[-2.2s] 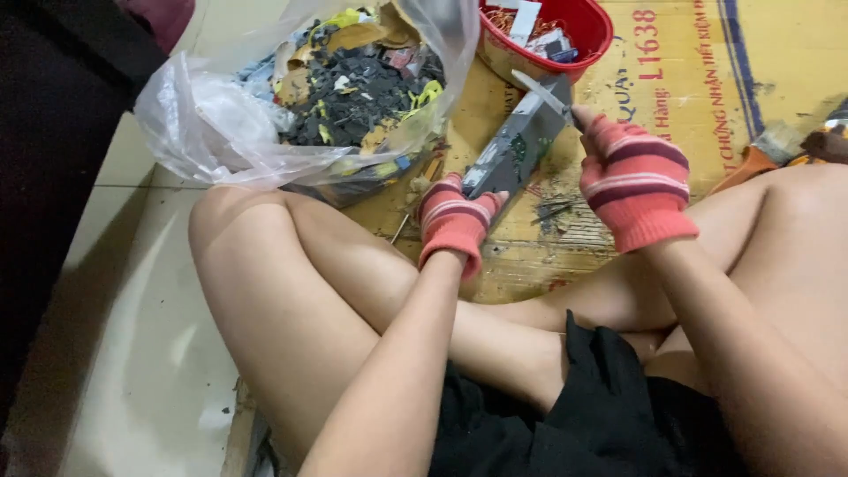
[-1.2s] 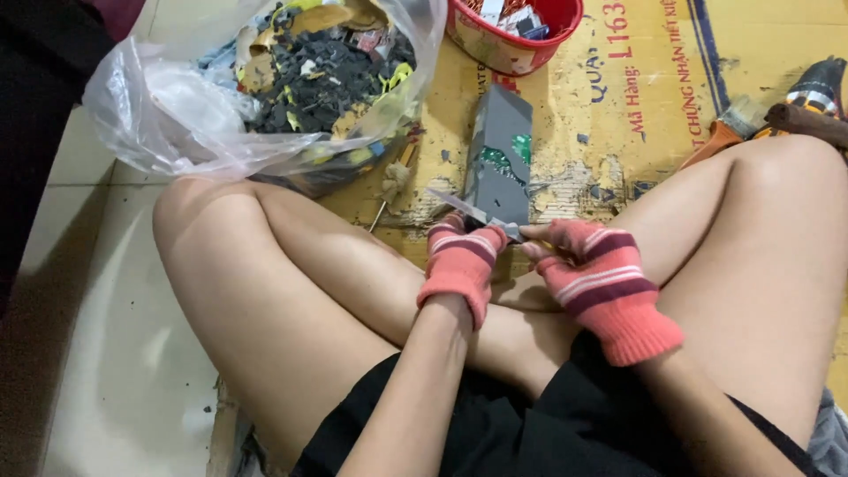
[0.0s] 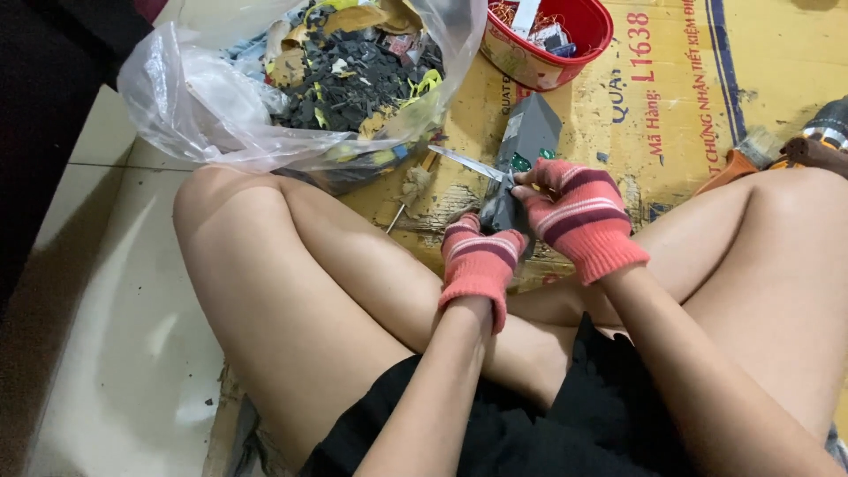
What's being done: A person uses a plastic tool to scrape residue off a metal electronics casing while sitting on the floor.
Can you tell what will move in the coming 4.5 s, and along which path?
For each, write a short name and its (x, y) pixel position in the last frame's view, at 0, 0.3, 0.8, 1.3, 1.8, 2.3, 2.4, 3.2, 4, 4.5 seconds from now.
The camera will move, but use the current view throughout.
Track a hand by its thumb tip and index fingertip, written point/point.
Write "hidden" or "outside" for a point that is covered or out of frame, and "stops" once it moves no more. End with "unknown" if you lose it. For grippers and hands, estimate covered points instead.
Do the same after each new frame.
small knife with yellow handle: (490, 172) (532, 203) (517, 220) (509, 213) (505, 160) (516, 209) (512, 205) (499, 175) (518, 169) (603, 82)
left hand: (515, 224)/(493, 213) (513, 227)/(495, 215) (515, 231)/(501, 220) (513, 228)/(503, 220) (527, 229)/(510, 219) (514, 226)/(502, 217) (508, 224)/(498, 214) (508, 204)/(496, 197) (507, 213)/(497, 206) (510, 216)/(488, 204)
right hand: (523, 192)/(519, 183) (548, 218)/(550, 217) (549, 246)/(550, 236) (538, 237)/(543, 232) (537, 180)/(535, 179) (546, 225)/(547, 228) (545, 219)/(546, 225) (525, 196)/(523, 195) (550, 182)/(544, 181) (634, 123)/(628, 115)

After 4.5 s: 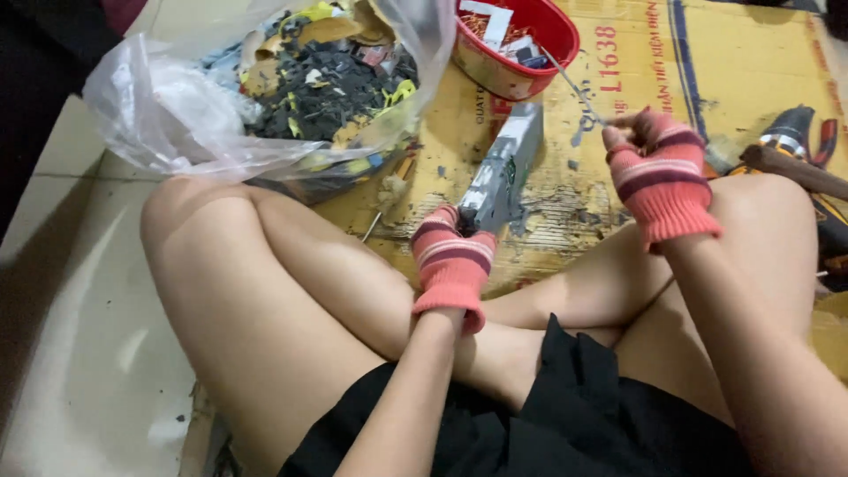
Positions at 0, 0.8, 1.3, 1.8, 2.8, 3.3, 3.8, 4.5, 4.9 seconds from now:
grey electronics module with green circuit board: (501, 167) (517, 162) stops
small knife with yellow handle: (583, 97) (561, 113) (539, 124) (540, 138) (522, 169) (547, 96) (542, 108) (542, 115) (540, 118)
left hand: (497, 225)/(476, 214) (508, 212)/(479, 185) stops
right hand: (613, 136)/(608, 128) (580, 122)/(581, 128) (559, 139)/(558, 153) (556, 155)/(559, 166) (546, 185)/(541, 190) (567, 105)/(574, 112) (562, 122)/(568, 125) (558, 132)/(567, 139) (555, 137)/(549, 147)

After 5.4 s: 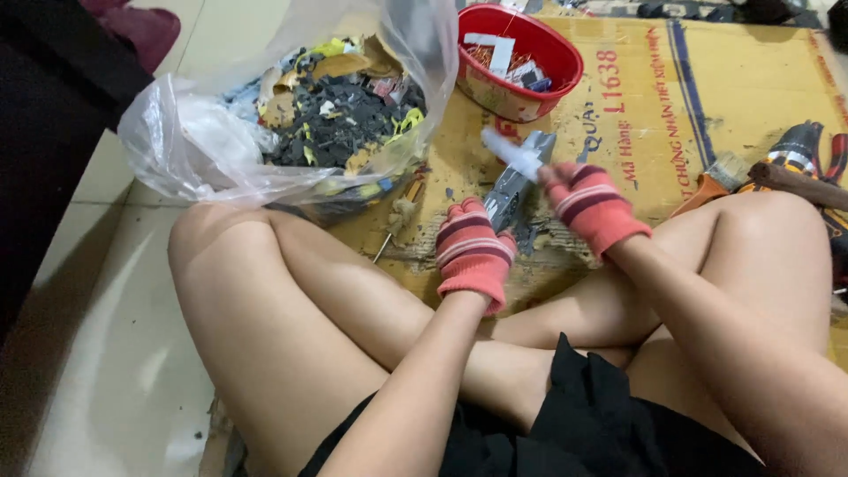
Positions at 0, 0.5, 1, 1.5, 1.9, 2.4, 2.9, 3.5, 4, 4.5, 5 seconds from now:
grey electronics module with green circuit board: (515, 183) (508, 183) (498, 184) (496, 185) (498, 186) (498, 178) (503, 176) (502, 174) (500, 179) (505, 176) (508, 177)
small knife with yellow handle: (525, 163) (533, 147) (510, 177) (512, 190) (514, 191) (538, 141) (523, 109) (521, 109) (498, 169) (527, 95) (527, 102)
right hand: (548, 166)/(545, 179) (548, 158)/(545, 169) (526, 189)/(528, 203) (528, 203)/(530, 223) (529, 208)/(533, 219) (552, 155)/(555, 166) (536, 118)/(539, 128) (533, 120)/(542, 135) (502, 170)/(514, 181) (540, 104)/(547, 119) (537, 114)/(545, 124)

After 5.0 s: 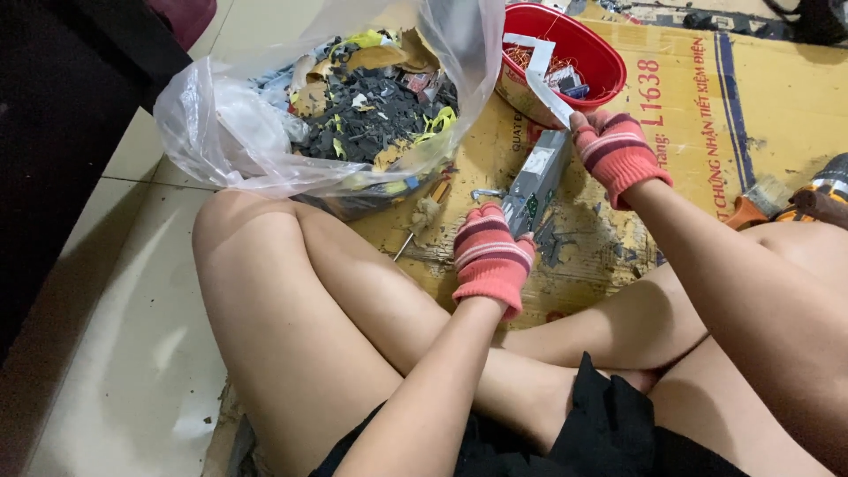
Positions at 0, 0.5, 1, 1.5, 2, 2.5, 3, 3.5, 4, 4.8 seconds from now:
grey electronics module with green circuit board: (534, 184) (529, 185) (530, 182) (520, 182) (520, 179) (521, 186) (523, 182) (519, 183) (519, 185) (519, 193)
small knife with yellow handle: (558, 107) (559, 112) (555, 108) (524, 128) (520, 161) (516, 185) (550, 100) (529, 119) (527, 164) (524, 189)
left hand: (528, 236)/(492, 214) (528, 235)/(492, 214) (525, 231)/(488, 212) (527, 229)/(488, 206) (525, 229)/(489, 204) (523, 229)/(490, 202) (518, 229)/(486, 201) (511, 227)/(481, 198) (510, 226)/(483, 195) (507, 227)/(485, 193)
right hand: (568, 121)/(575, 131) (564, 122)/(564, 138) (564, 116)/(565, 135) (541, 143)/(540, 163) (535, 178)/(533, 199) (534, 197)/(534, 210) (562, 111)/(561, 127) (543, 133)/(542, 147) (543, 177)/(538, 200) (545, 204)/(544, 215)

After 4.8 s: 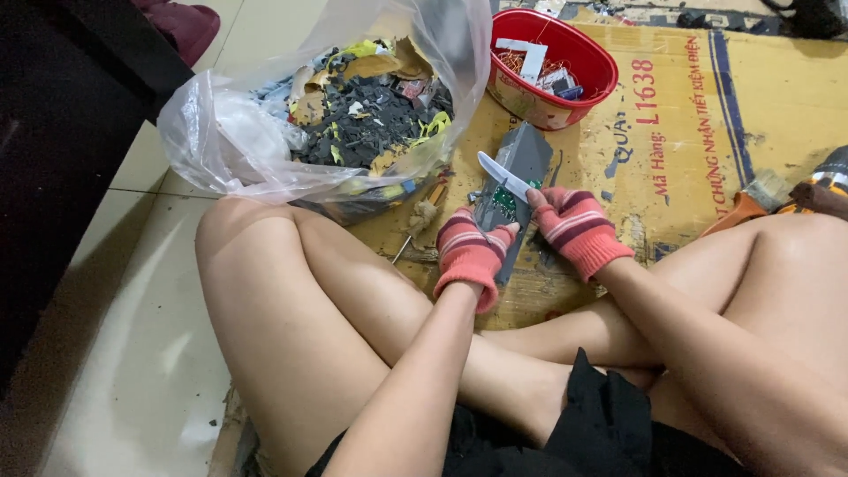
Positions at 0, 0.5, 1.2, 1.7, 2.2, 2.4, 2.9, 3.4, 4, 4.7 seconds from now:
grey electronics module with green circuit board: (509, 188) (523, 176) (537, 171) (539, 174) (546, 186) (534, 182) stops
small knife with yellow handle: (514, 184) (572, 178) (579, 235) (575, 237) (645, 164) (549, 208) (582, 176) (572, 164) (552, 151) (542, 142)
left hand: (497, 221)/(476, 189) (518, 245)/(501, 212) (536, 246)/(523, 211) (537, 244)/(528, 209) (537, 253)/(515, 212) (529, 249)/(504, 210) stops
right hand: (535, 199)/(535, 210) (574, 188)/(576, 188) (610, 249)/(639, 250) (659, 236)/(677, 213) (638, 193)/(638, 171) (578, 235)/(571, 218) (615, 213)/(603, 201) (598, 187)/(594, 181) (581, 173)/(578, 170) (572, 162)/(561, 157)

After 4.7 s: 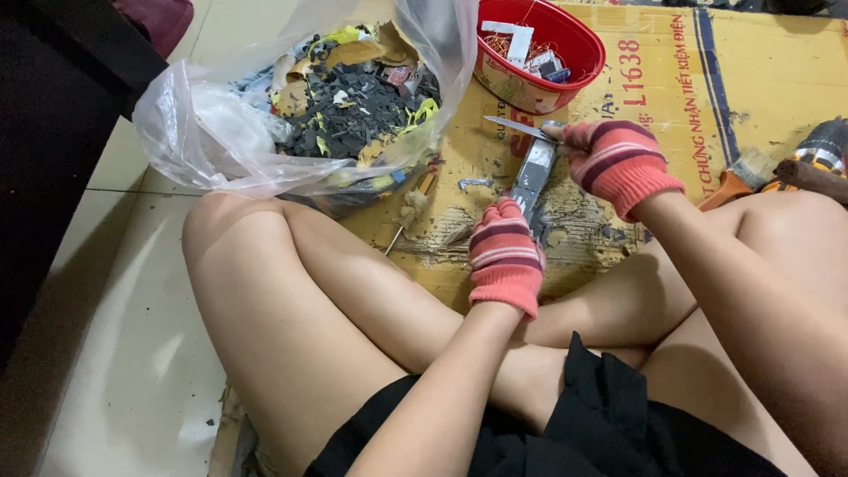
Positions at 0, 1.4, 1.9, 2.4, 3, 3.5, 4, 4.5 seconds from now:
grey electronics module with green circuit board: (533, 178) (540, 197) (519, 213) (515, 213) (513, 210) (513, 213) (516, 211) (524, 197)
small knife with yellow handle: (537, 133) (563, 193) (565, 191) (563, 183) (547, 170) (540, 163) (627, 183) (610, 195)
left hand: (534, 242)/(504, 203) (558, 226)/(509, 181) (544, 232)/(512, 193) (525, 219)/(505, 190) (518, 212)/(507, 188) (512, 207)/(507, 190) (527, 207)/(508, 189) (538, 188)/(505, 179)
right hand: (568, 151)/(556, 147) (581, 200)/(594, 173) (576, 204)/(586, 172) (575, 197)/(581, 163) (563, 187)/(569, 158) (558, 183)/(561, 160) (615, 194)/(619, 179) (620, 217)/(614, 204)

